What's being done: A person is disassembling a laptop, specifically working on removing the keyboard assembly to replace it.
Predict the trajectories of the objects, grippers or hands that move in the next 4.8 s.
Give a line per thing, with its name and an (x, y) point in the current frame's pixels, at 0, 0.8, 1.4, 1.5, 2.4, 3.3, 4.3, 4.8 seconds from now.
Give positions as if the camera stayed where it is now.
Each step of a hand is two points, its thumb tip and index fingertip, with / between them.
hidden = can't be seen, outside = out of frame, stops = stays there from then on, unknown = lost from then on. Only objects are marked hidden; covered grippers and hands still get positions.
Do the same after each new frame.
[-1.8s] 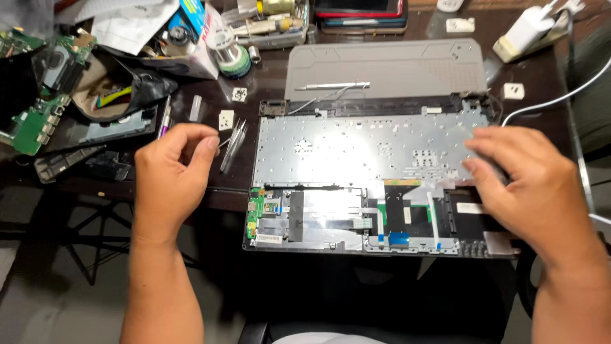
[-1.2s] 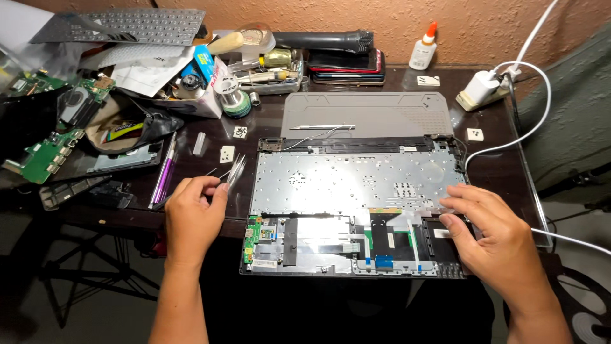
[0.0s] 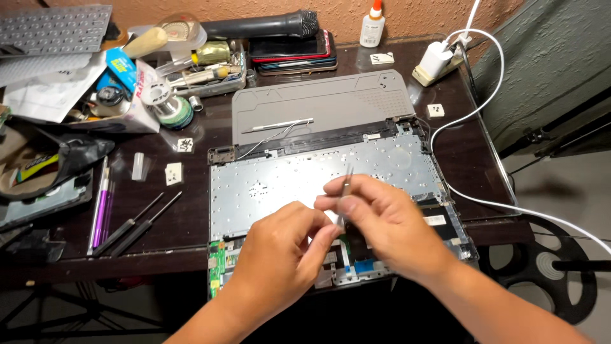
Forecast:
laptop keyboard and palmrest assembly: (329, 201) (323, 218) (321, 219) (320, 218) (321, 216) (322, 213) (325, 211) (330, 206)
metal tweezers: (345, 196) (396, 149) (391, 147) (390, 148) (391, 148) (389, 148) (387, 145) (383, 142)
left hand: (330, 228)/(322, 233) (217, 209)/(213, 197) (220, 208)/(215, 196) (220, 207)/(214, 196) (218, 205)/(213, 196) (218, 205)/(213, 195) (219, 207)/(215, 197) (197, 206)/(203, 203)
right hand: (344, 193)/(328, 191) (407, 157)/(392, 142) (405, 151)/(388, 142) (406, 153)/(390, 143) (403, 154)/(386, 137) (402, 150)/(394, 150) (400, 149)/(383, 140) (394, 152)/(379, 139)

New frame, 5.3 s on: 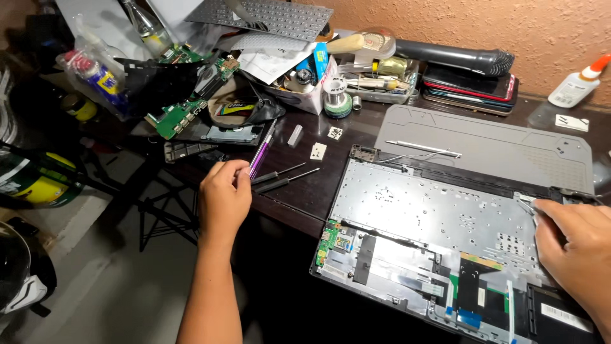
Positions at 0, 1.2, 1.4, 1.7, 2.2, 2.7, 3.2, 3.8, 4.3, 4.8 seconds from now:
metal tweezers: (531, 208) (536, 215) (535, 213) (555, 222) outside (517, 230) (425, 194) (300, 177) (309, 178) hidden
purple craft knife: (261, 153) (267, 145) (266, 146) (318, 142) (379, 210) (490, 260) (599, 240) (575, 214) (556, 214) (555, 210)
left hand: (244, 172)/(249, 167) (258, 161)/(250, 163) (254, 162)/(251, 161) (301, 155)/(308, 140) (371, 224)/(378, 220) (484, 273)/(491, 276) (429, 229)/(436, 227) (283, 186)/(287, 174) (298, 177)/(297, 168) (361, 186)/(363, 176)
right hand: (547, 217)/(536, 205) (553, 222)/(542, 207) (547, 218)/(542, 206) (556, 219)/(555, 209) outside (527, 245)/(543, 242) (586, 246)/(572, 225) (594, 237)/(571, 209) (565, 230)/(551, 211) (593, 228)/(557, 225)

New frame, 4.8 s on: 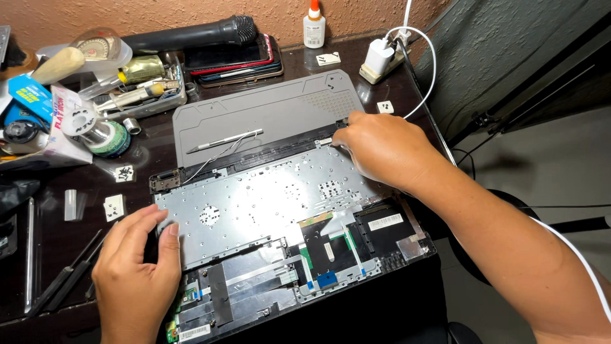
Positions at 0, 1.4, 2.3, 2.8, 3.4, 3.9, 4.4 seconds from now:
purple craft knife: (339, 146) hidden (279, 165) (208, 239) (69, 222) (71, 245) (71, 245)
silver craft knife: (226, 140) (226, 140) (226, 140) (226, 140) (226, 140) (235, 136) (214, 92)
left hand: (169, 227)/(165, 214) (292, 174)/(309, 159) (173, 239)/(182, 216) (215, 239)/(222, 205) (70, 231)/(69, 224) (205, 132)/(211, 140) (187, 112)/(192, 113)
right hand: (365, 147)/(348, 155) (361, 153)/(343, 148) (286, 169)/(269, 153) (229, 240)/(212, 222) (308, 194)/(296, 190) (335, 172)/(324, 168) (342, 162)/(331, 154)

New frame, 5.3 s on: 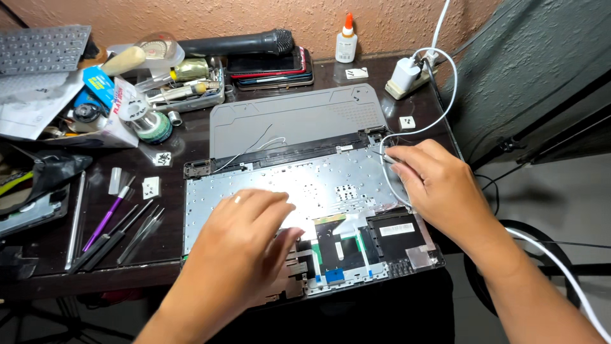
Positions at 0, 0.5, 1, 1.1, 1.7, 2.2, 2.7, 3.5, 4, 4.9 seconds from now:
silver craft knife: (391, 161) (367, 157) (371, 155) (369, 155) (368, 156) (366, 155) (367, 154) (369, 152) (367, 153) (373, 158)
left hand: (305, 230)/(298, 207) (210, 244)/(208, 235) (194, 233)/(190, 219) (199, 233)/(195, 218) (200, 232)/(196, 218) (204, 234)/(198, 217) stops
right hand: (397, 167)/(389, 151) (370, 161)/(362, 151) (378, 159)/(366, 150) (381, 162)/(365, 152) (382, 156)/(362, 153) (388, 167)/(364, 150) (388, 168)/(364, 151) (376, 155)/(365, 149) (375, 153)/(364, 151) (384, 161)/(364, 153)

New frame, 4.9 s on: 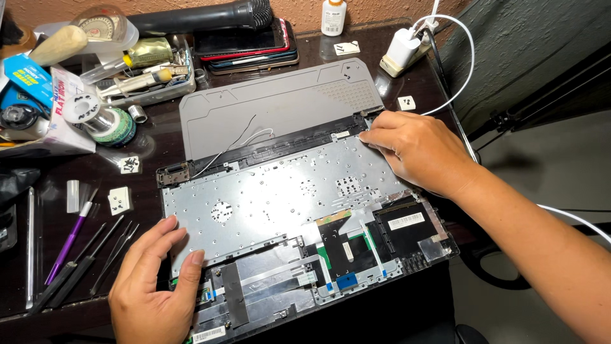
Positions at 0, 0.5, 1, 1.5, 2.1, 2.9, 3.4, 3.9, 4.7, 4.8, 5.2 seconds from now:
laptop keyboard and palmrest assembly: (299, 222) (299, 223) (299, 224) (299, 223) (297, 221) (297, 220) (303, 223) (301, 222) (286, 253) stops
silver craft knife: (374, 145) (373, 141) (371, 140) (374, 141) (385, 110) (388, 107) (397, 101) (394, 99) (408, 146) (409, 142) (374, 173)
right hand: (386, 148)/(364, 140) (387, 145)/(367, 136) (382, 141)/(363, 137) (375, 141)/(362, 137) (386, 115)/(373, 111) (379, 115)/(367, 110) (390, 114)/(373, 106) (399, 111)/(371, 109) (414, 158)/(393, 163) (404, 154)/(382, 150) (377, 174)/(359, 177)

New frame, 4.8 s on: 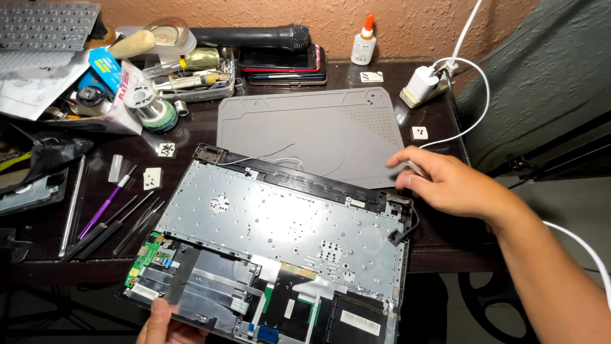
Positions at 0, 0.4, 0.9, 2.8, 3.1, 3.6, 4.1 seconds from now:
silver craft knife: (416, 169) (378, 192) (371, 195) (366, 196) (367, 198) stops
left hand: (154, 302)/(193, 303) (156, 305)/(191, 307) (159, 324)/(181, 321) (295, 336)/(289, 304) (300, 342)/(289, 303) (299, 337)/(289, 301) (296, 335)/(290, 300)
right hand: (409, 179)/(390, 173) (380, 193)/(364, 193) (373, 195)/(360, 197) (368, 196)/(363, 202) (370, 197)/(365, 202) stops

